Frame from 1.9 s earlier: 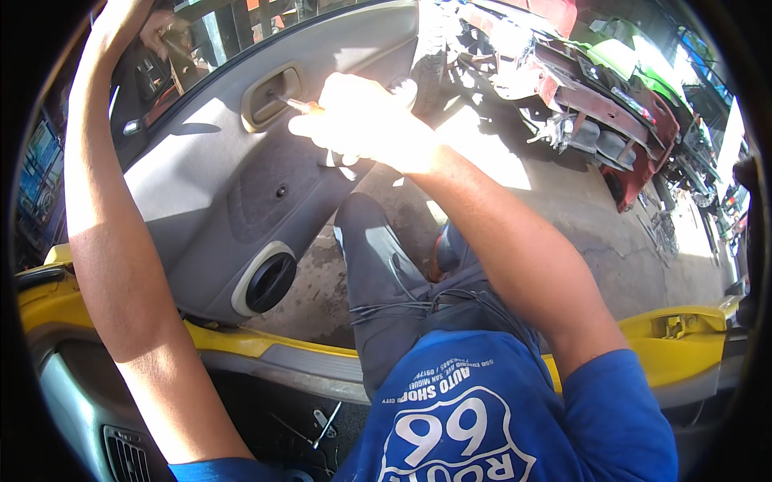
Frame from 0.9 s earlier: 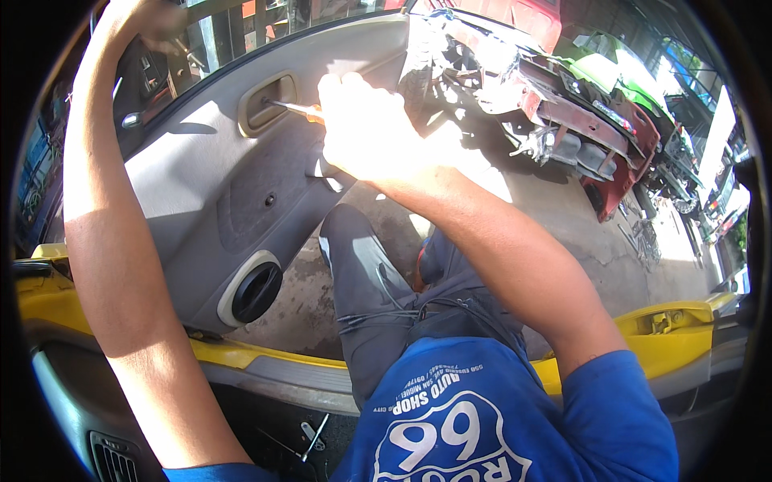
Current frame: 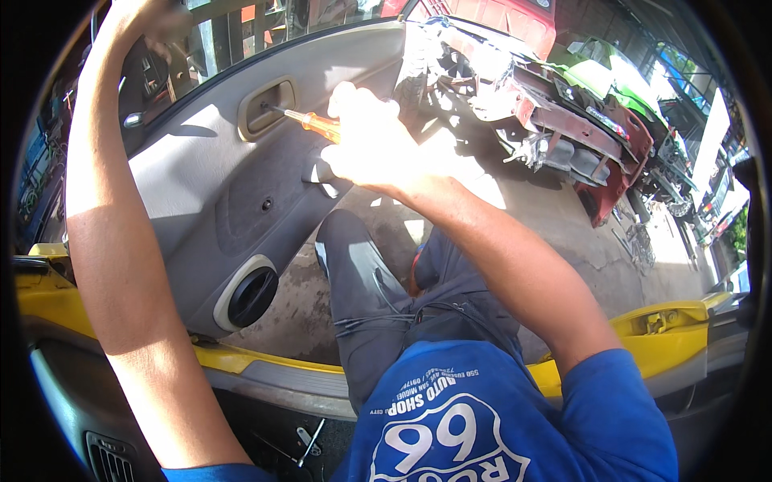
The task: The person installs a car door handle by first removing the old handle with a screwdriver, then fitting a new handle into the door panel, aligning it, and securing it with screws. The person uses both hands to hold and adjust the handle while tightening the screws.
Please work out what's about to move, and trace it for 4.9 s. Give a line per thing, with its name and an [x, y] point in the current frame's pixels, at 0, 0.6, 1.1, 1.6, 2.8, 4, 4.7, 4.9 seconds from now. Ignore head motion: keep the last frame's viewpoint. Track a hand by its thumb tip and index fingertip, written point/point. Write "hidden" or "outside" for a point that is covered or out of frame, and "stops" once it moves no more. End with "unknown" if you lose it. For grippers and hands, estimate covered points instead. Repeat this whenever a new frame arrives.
right hand: [331, 131]/[337, 116] [331, 144]/[340, 126] [337, 139]/[335, 121] [331, 115]/[338, 123] [319, 123]/[329, 107] [305, 123]/[311, 142] [316, 135]/[328, 114] [315, 110]/[319, 141]

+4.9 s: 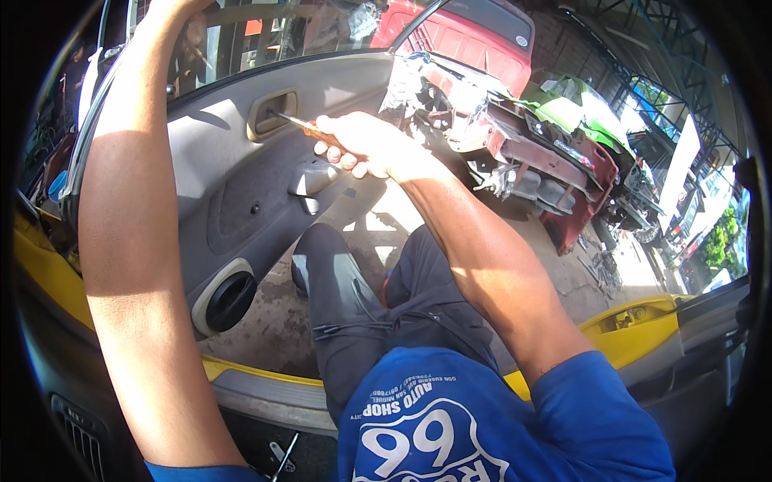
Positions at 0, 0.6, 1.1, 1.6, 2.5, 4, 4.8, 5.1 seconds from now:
orange-handled screwdriver: [316, 133] [314, 131] [309, 127] [310, 129] [308, 134] [303, 129] [298, 119] [309, 129]
right hand: [317, 121]/[317, 149] [315, 143]/[322, 154] [312, 139]/[325, 147] [326, 140]/[335, 130] [308, 142]/[321, 141] [318, 144]/[323, 153] [315, 142]/[317, 123] [303, 119]/[311, 141]

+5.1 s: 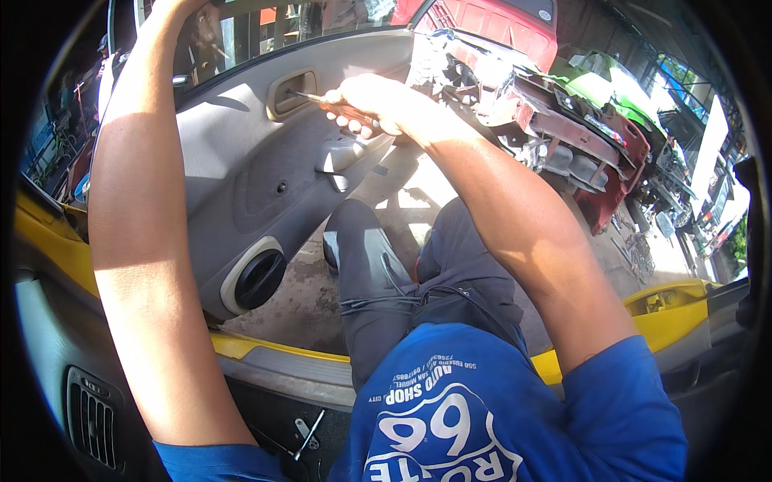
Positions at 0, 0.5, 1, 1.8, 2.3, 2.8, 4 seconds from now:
right hand: [322, 97]/[332, 118] [326, 109]/[333, 121] [329, 110]/[336, 121] [333, 115]/[336, 106] [336, 106]/[343, 100] [341, 114]/[342, 104] [328, 111]/[339, 110]

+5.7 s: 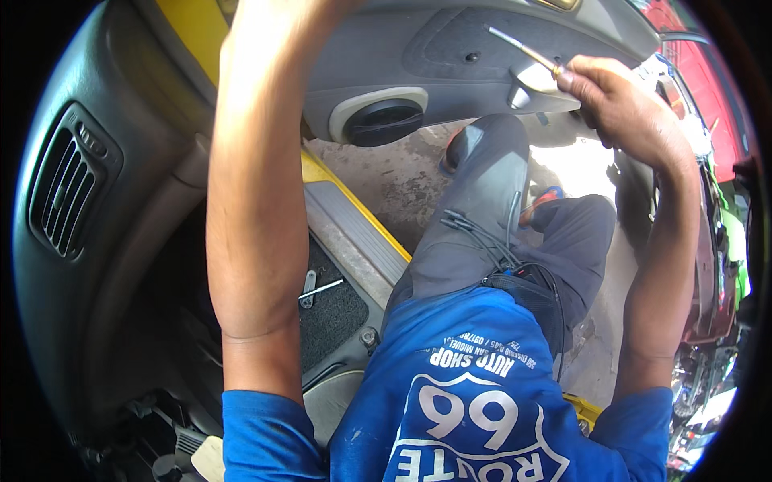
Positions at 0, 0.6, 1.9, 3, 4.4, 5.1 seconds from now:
orange-handled screwdriver: [555, 69] [373, 262] [373, 311] hidden hidden hidden
gray window crank handle: [308, 289] [321, 275] [299, 288] [548, 233] [546, 231] [540, 230]
small metal retaining clip: hidden hidden hidden [542, 197] [551, 211] [549, 211]
left hand: outside [322, 277]/[318, 274] [303, 296]/[300, 297] [539, 195]/[534, 187] [544, 221]/[551, 212] [538, 218]/[549, 209]
right hand: [554, 76]/[570, 95] [394, 269]/[395, 263] [372, 258]/[352, 238] [563, 217]/[540, 192] stops

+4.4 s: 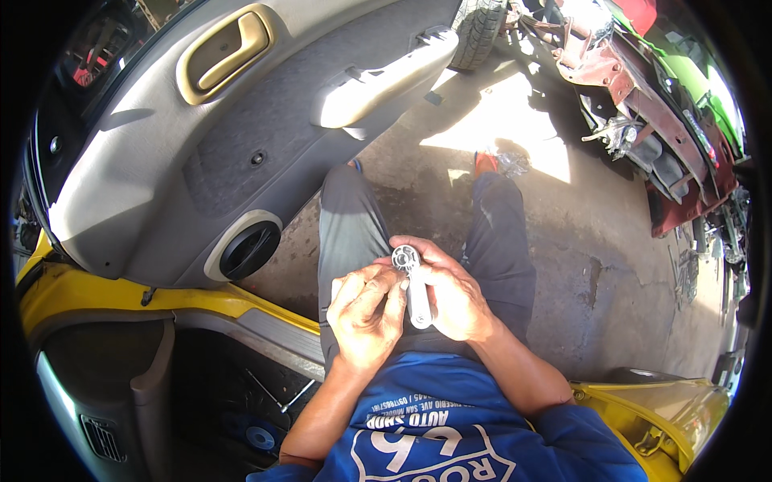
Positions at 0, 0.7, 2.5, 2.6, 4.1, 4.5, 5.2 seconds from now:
gray window crank handle: [416, 287] [409, 290] [398, 303] [398, 303] [411, 310] [400, 319] [383, 302]
left hand: [402, 285]/[399, 276] [393, 287]/[395, 275] [386, 299]/[384, 289] [386, 298]/[385, 288] [406, 297]/[404, 264] [390, 307]/[386, 275] [371, 296]/[362, 275]
right hand: [420, 264]/[393, 242] [416, 267]/[389, 244] [404, 277]/[384, 257] [405, 277]/[384, 256] [420, 282]/[398, 260] [412, 286]/[380, 272] [388, 275]/[367, 259]

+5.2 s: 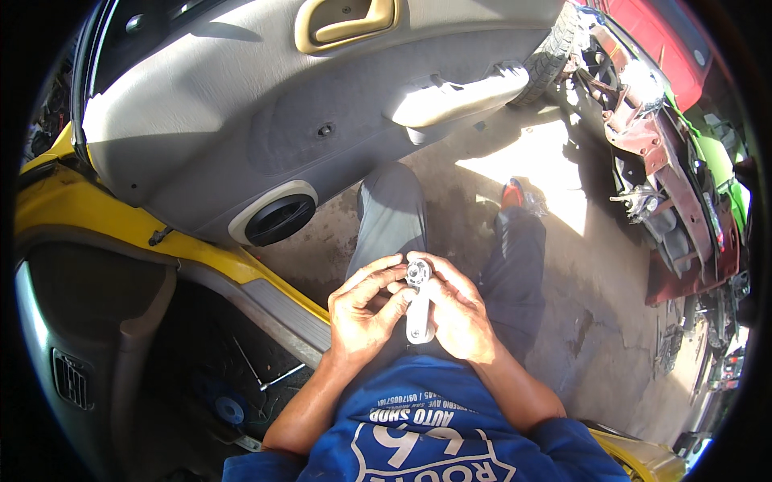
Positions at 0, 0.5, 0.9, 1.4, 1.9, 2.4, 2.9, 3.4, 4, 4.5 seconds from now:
gray window crank handle: [419, 301] [358, 238] [313, 161] [322, 148] [345, 114] [328, 131] [324, 136] [327, 138] [323, 156] [328, 161]
left hand: [409, 294]/[404, 271] [375, 276]/[343, 238] [310, 167]/[299, 166] [323, 154]/[307, 147] [336, 132]/[322, 131] [321, 143]/[302, 130] [319, 144]/[303, 134] [316, 145]/[305, 137] [308, 163]/[299, 150] [43, 183]/[35, 174]
right hand: [432, 277]/[412, 257] [365, 216]/[363, 196] [341, 155]/[331, 156] [344, 147]/[339, 142] [367, 124]/[361, 118] [351, 137]/[350, 133] [346, 141]/[344, 137] [345, 141]/[345, 140] [345, 152]/[344, 153] [341, 152]/[341, 152]

